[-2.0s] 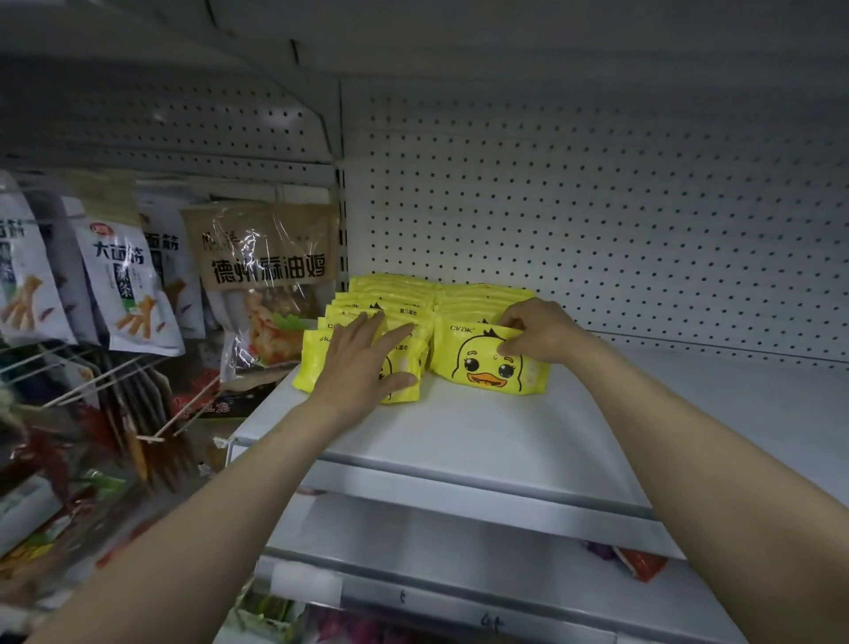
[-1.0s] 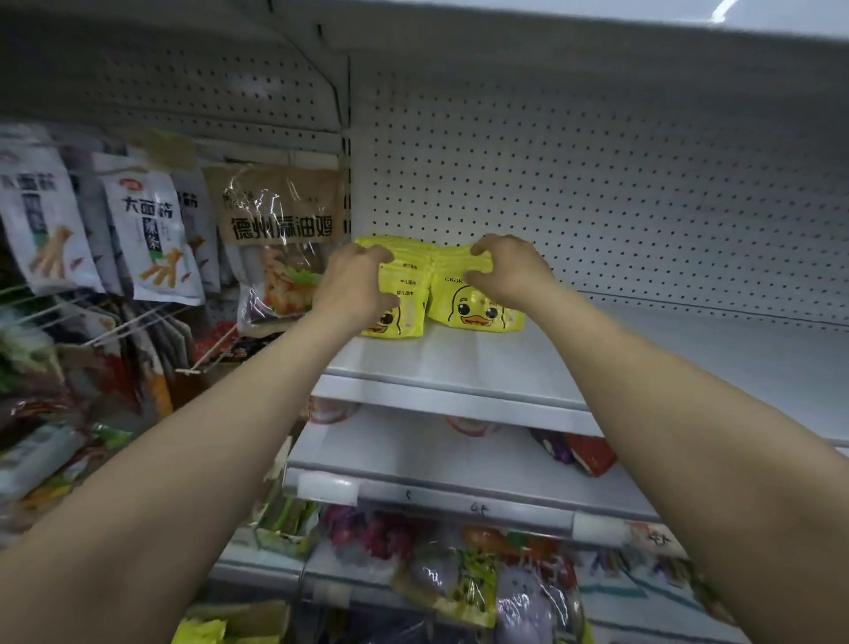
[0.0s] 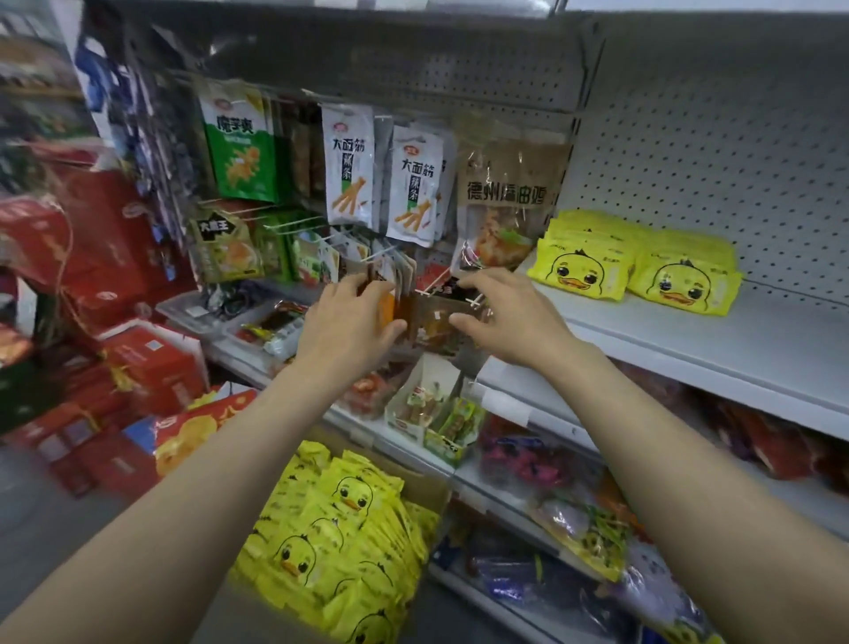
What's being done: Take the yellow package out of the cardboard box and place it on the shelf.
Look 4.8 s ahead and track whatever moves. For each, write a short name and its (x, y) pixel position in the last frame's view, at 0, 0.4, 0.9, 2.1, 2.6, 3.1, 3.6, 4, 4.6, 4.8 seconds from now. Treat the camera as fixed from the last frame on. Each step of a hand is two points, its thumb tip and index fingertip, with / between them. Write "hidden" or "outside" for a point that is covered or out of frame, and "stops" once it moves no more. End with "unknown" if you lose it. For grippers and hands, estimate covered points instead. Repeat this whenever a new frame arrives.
yellow duck wipes pack: hidden hidden hidden (357, 554) (361, 534) (421, 474) (576, 383) (693, 369) (714, 305) (684, 295)
yellow duck wipes pack: hidden hidden hidden (280, 585) (292, 576) (347, 512) (503, 415) (630, 387) (623, 309) (619, 305)
left hand: (404, 319)/(387, 280) (335, 376)/(332, 353) (314, 544)/(316, 536) (278, 598)/(286, 591) (287, 564)/(277, 565) (336, 469)/(333, 475) (482, 389)/(481, 399) (637, 341)/(625, 364) (628, 312)/(624, 298) (618, 305)/(623, 298)
right hand: (452, 312)/(458, 279) (364, 371)/(375, 353) (352, 557)/(362, 545) (359, 507)/(359, 527) (352, 505)/(367, 524) (418, 449)/(415, 463) (587, 362)/(565, 371) (708, 347)/(676, 357) (716, 288)/(716, 285) (682, 284)/(687, 269)

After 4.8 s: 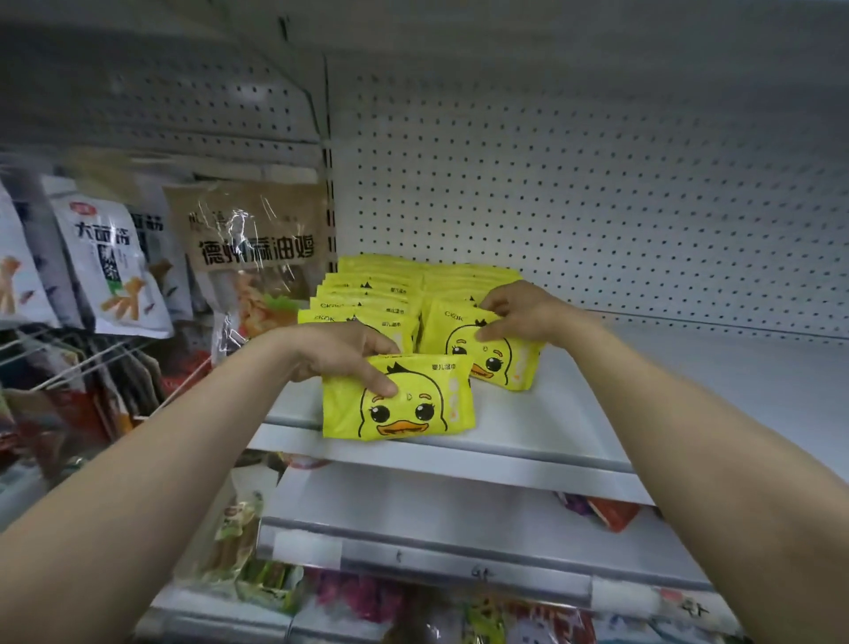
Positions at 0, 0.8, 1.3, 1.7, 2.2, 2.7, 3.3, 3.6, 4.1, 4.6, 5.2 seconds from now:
yellow duck wipes pack: (483, 347) (468, 315) (468, 315) (468, 315) hidden hidden hidden hidden hidden hidden hidden
yellow duck wipes pack: (398, 397) (434, 370) (471, 353) (468, 353) (475, 348) stops
left hand: (394, 399)/(406, 380) (437, 363)/(436, 338) (402, 366)/(399, 307) (402, 368)/(401, 307) (393, 356)/(371, 298) (195, 446)/(138, 383) outside outside outside outside outside
right hand: (473, 341)/(477, 318) (445, 375)/(448, 347) (482, 354)/(487, 315) (485, 355)/(492, 310) (467, 330)/(482, 292) (292, 410)/(312, 339) outside outside/(4, 553) outside outside outside

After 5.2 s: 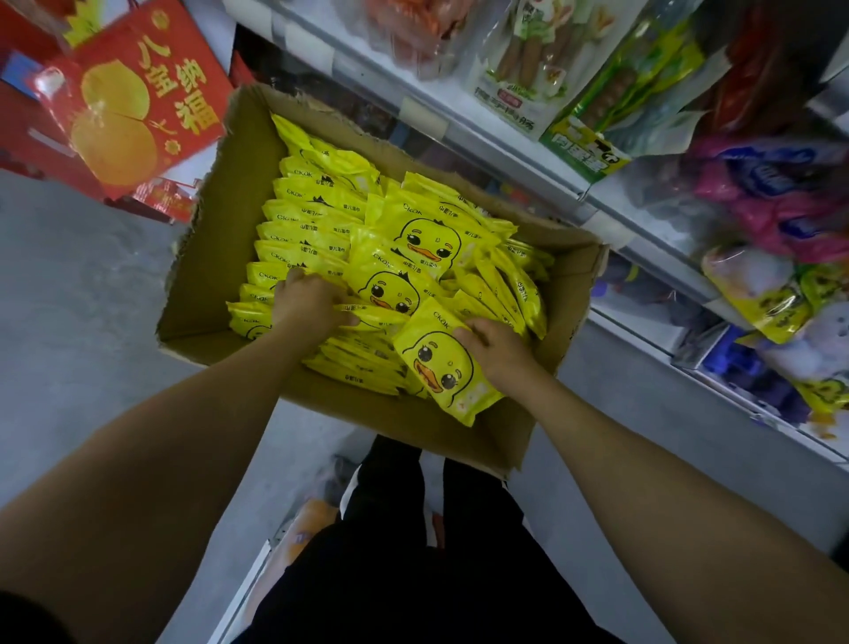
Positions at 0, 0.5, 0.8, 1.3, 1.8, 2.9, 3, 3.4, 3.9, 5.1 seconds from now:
yellow duck wipes pack: (448, 361) (653, 293) outside hidden hidden hidden hidden hidden hidden hidden
yellow duck wipes pack: (365, 315) (474, 272) outside hidden hidden hidden hidden hidden hidden hidden
left hand: (359, 318)/(343, 298) (465, 249)/(451, 241) outside unknown
right hand: (451, 328)/(452, 333) (637, 289)/(647, 249) outside unknown

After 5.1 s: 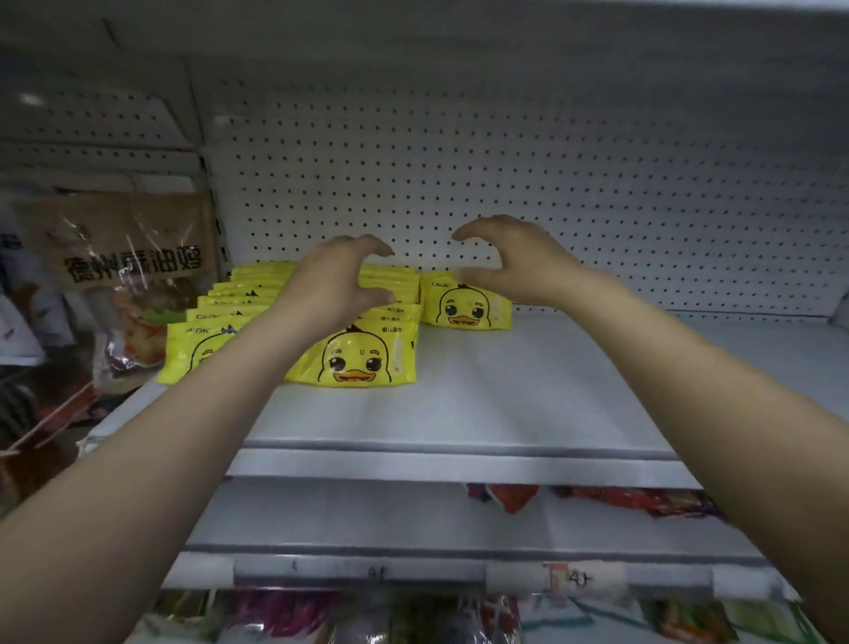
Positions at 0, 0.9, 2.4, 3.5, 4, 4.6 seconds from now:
yellow duck wipes pack: hidden hidden hidden outside (122, 612) (506, 343)
yellow duck wipes pack: hidden hidden hidden outside outside (414, 500)
left hand: (394, 298)/(388, 253) outside outside outside outside (386, 510)/(368, 461)
right hand: (456, 274)/(456, 236) outside outside outside (114, 639)/(152, 579) (510, 366)/(520, 322)

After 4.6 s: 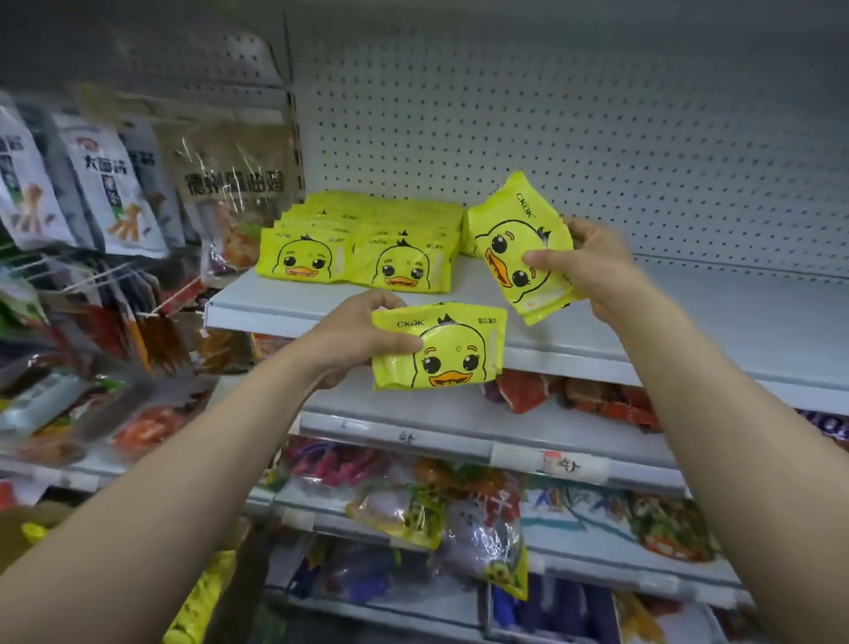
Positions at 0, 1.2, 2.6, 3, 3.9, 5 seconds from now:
yellow duck wipes pack: (523, 248) (504, 238) (485, 222) (485, 222) hidden hidden
yellow duck wipes pack: (439, 345) (489, 270) (496, 257) (497, 256) (508, 243) (508, 243)
left hand: (419, 349)/(408, 319) (485, 255)/(478, 237) (468, 236)/(443, 233) (465, 227)/(443, 223) (374, 259)/(359, 206) outside
right hand: (523, 265)/(537, 234) (509, 243)/(511, 216) (488, 252)/(489, 222) (488, 251)/(491, 218) (428, 245)/(425, 197) (16, 430)/(27, 388)

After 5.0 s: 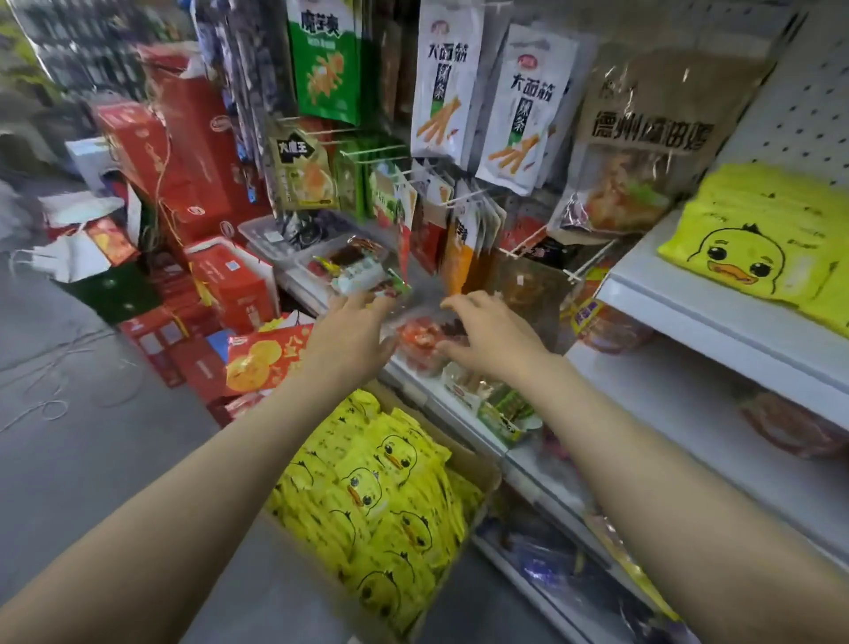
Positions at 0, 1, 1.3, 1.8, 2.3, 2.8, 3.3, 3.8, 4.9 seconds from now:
yellow duck wipes pack: hidden (402, 479) (402, 479) (400, 488) (436, 462) (639, 519) outside outside outside
yellow duck wipes pack: hidden (368, 480) (368, 480) (365, 489) (369, 468) (527, 480) outside outside outside
left hand: (396, 337)/(394, 301) (368, 485)/(370, 448) (365, 480)/(362, 438) (357, 488)/(351, 471) (371, 463)/(345, 447) (520, 495)/(502, 481) outside/(848, 480) outside outside
right hand: (436, 341)/(442, 302) (412, 513)/(426, 504) (400, 527)/(415, 505) (416, 509)/(422, 524) (458, 450)/(458, 469) (627, 522)/(631, 495) outside outside outside

